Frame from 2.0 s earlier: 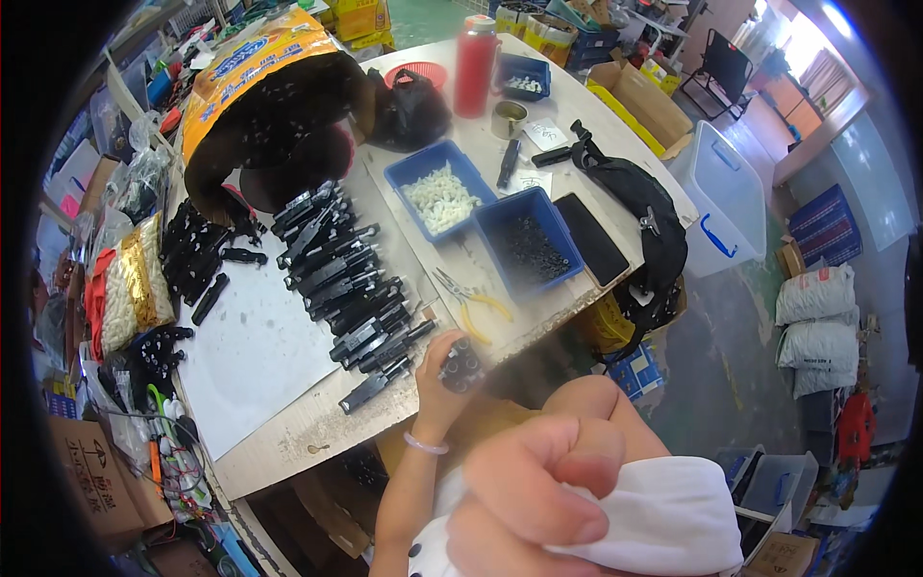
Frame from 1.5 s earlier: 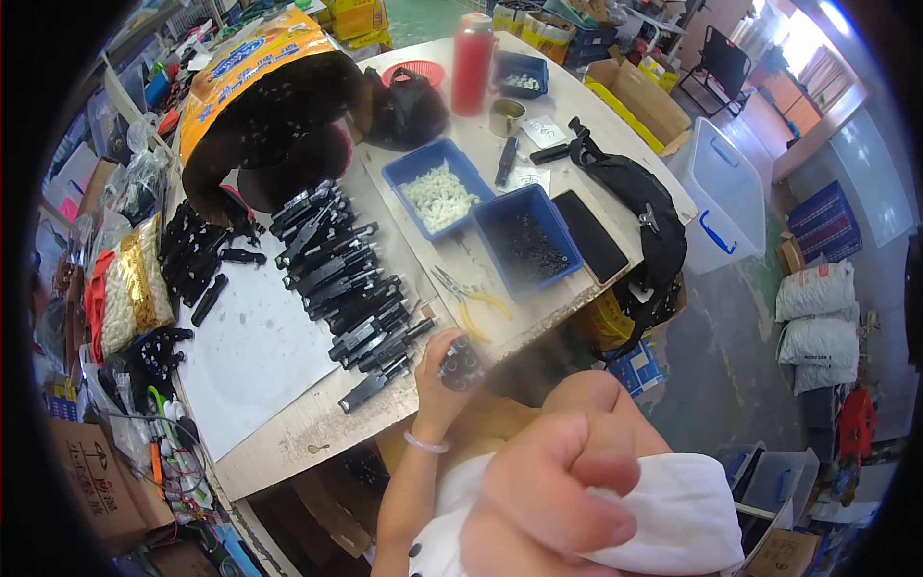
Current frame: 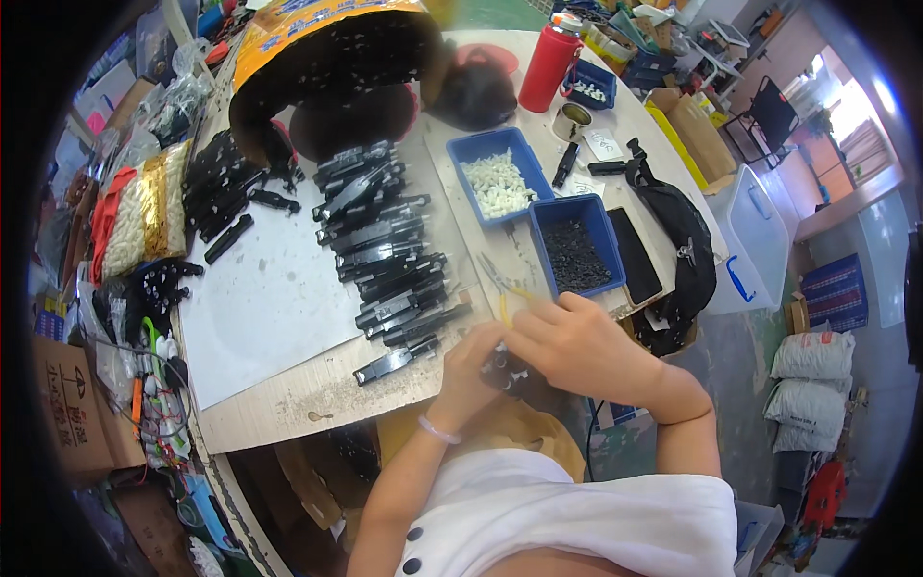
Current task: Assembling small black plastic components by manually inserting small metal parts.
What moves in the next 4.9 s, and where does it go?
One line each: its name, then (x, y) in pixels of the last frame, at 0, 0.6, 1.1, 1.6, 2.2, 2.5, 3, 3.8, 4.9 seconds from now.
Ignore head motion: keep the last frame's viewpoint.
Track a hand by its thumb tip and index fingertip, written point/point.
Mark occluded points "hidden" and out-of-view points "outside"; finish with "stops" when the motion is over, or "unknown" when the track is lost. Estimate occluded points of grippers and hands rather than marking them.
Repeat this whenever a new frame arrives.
right hand: (539, 350)/(529, 341) (517, 200)/(523, 189) (502, 204)/(504, 209) (527, 370)/(531, 356) (548, 374)/(543, 365) (545, 371)/(546, 366) (493, 184)/(493, 176) (522, 368)/(505, 361) (527, 367)/(518, 353)

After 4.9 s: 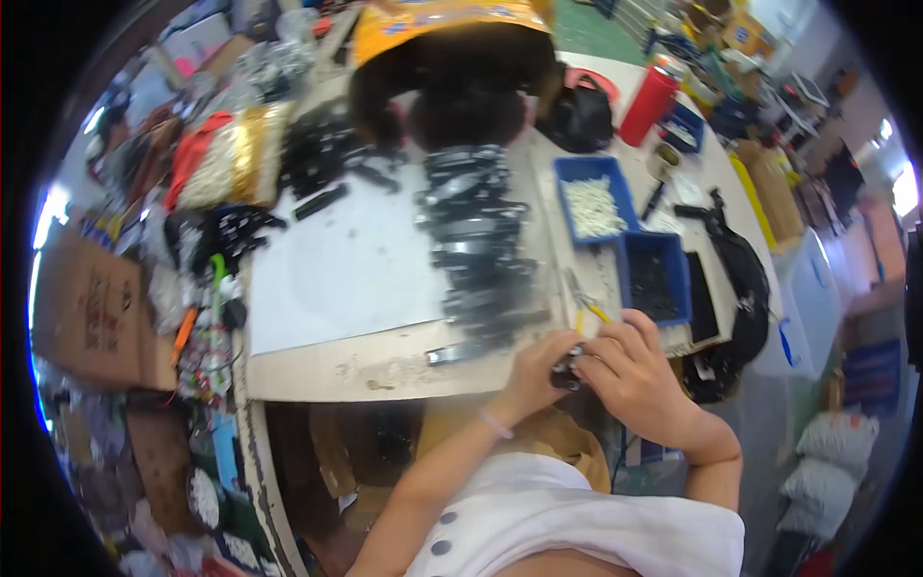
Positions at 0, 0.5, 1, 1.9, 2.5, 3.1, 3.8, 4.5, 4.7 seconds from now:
right hand: (592, 378)/(588, 363) (602, 384)/(596, 358) (592, 371)/(586, 357) (587, 381)/(589, 368) (584, 219)/(591, 210) (606, 204)/(607, 207) (589, 384)/(584, 380) (579, 389)/(580, 378) (579, 385)/(579, 377)

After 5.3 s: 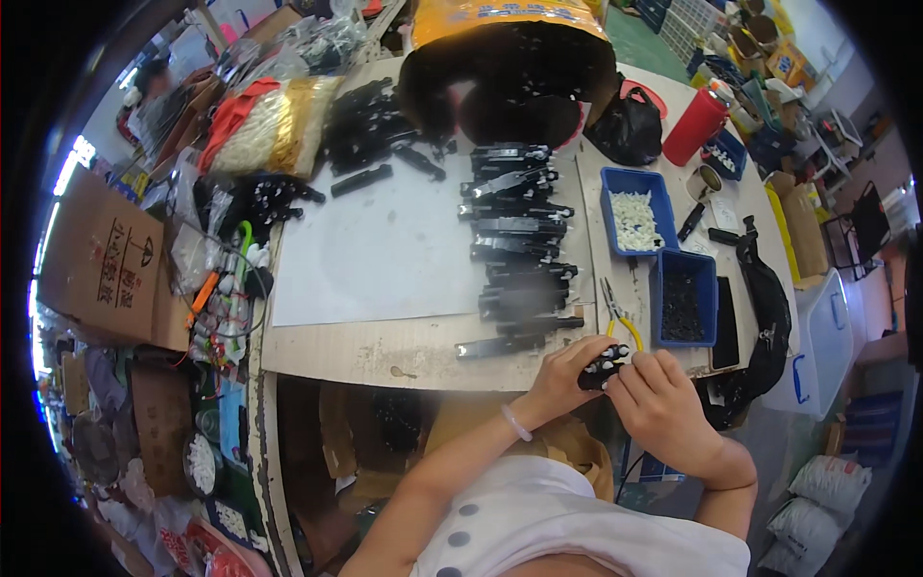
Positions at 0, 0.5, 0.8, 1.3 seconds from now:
bundle of black plastic components: (603, 368) (583, 353) hidden hidden
left hand: (608, 380)/(613, 340) (596, 373)/(594, 318) (535, 216)/(560, 170) (548, 206)/(544, 158)
right hand: (628, 405)/(623, 384) (614, 379)/(620, 369) (571, 390)/(578, 390) (585, 378)/(587, 378)

